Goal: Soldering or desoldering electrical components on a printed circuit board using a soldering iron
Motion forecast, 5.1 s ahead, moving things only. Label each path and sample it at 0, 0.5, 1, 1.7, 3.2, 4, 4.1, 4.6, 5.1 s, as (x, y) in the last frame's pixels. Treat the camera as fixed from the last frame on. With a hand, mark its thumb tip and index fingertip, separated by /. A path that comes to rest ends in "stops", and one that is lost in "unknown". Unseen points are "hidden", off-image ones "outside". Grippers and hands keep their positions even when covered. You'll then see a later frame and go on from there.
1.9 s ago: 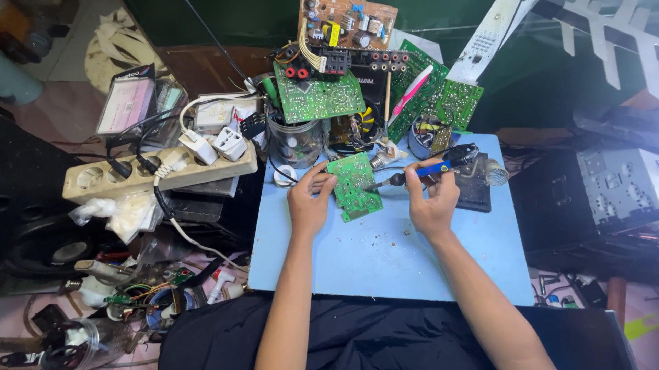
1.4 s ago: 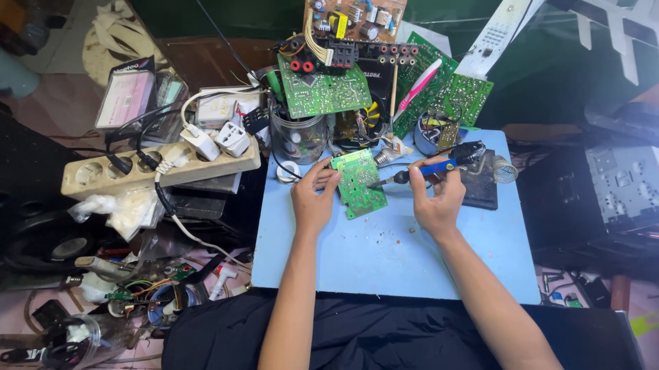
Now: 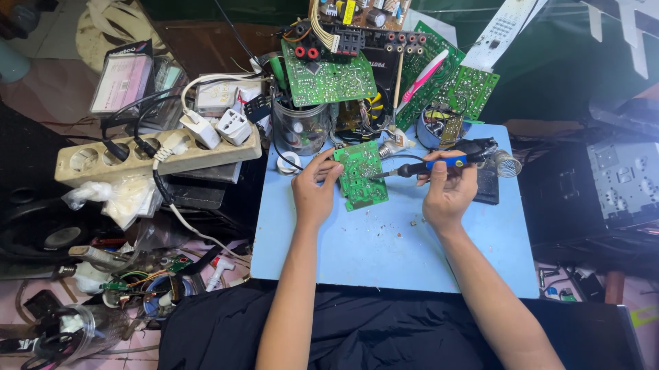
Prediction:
small green circuit board: (360, 176) (360, 175) (360, 174) (360, 175) (367, 174) (370, 172) (369, 172) (373, 170) (369, 175)
left hand: (340, 165)/(333, 150) (340, 165)/(334, 149) (340, 166)/(334, 149) (340, 167)/(333, 150) (378, 194)/(355, 157) (382, 207)/(358, 155) (382, 207)/(357, 153) (383, 207)/(353, 153) (341, 172)/(346, 160)

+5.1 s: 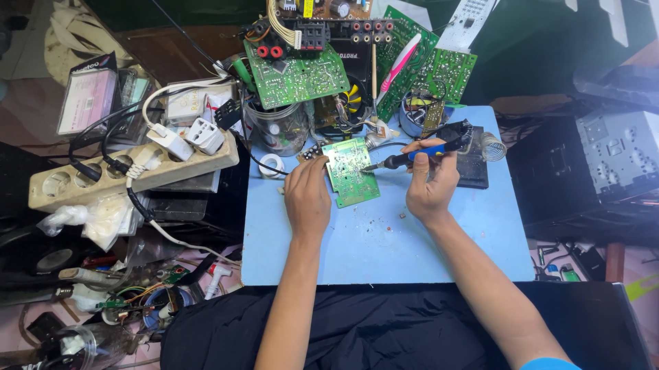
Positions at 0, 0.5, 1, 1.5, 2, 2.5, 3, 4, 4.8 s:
left hand: (321, 171)/(326, 159) (325, 172)/(325, 165) (334, 172)/(329, 163) (328, 168)/(322, 159) (335, 175)/(312, 150) (326, 169)/(316, 154) (333, 174)/(313, 153) stops
right hand: (422, 153)/(422, 145) (422, 152)/(421, 144) (421, 153)/(421, 147) (424, 161)/(425, 157) (405, 162)/(424, 158) (407, 159)/(420, 158) (407, 156)/(422, 154) (403, 159)/(415, 155) (405, 158)/(415, 155)

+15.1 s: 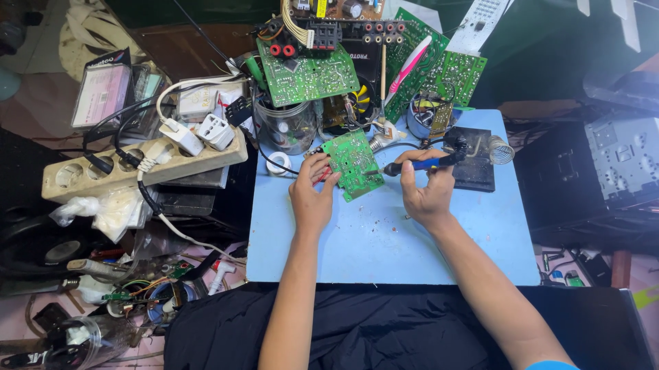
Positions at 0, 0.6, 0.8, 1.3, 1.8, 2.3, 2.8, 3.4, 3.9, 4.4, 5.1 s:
blue and black soldering iron: (420, 164) (420, 165) (424, 164) (419, 164) (424, 162) (420, 164) (435, 163) (427, 159) (419, 162) stops
right hand: (407, 161)/(419, 161) (407, 163)/(419, 163) (411, 162)/(422, 159) (407, 162)/(420, 159) (412, 160)/(424, 159) (407, 161)/(419, 159) (425, 150)/(436, 156) (398, 159)/(420, 151) (393, 163)/(413, 158) stops

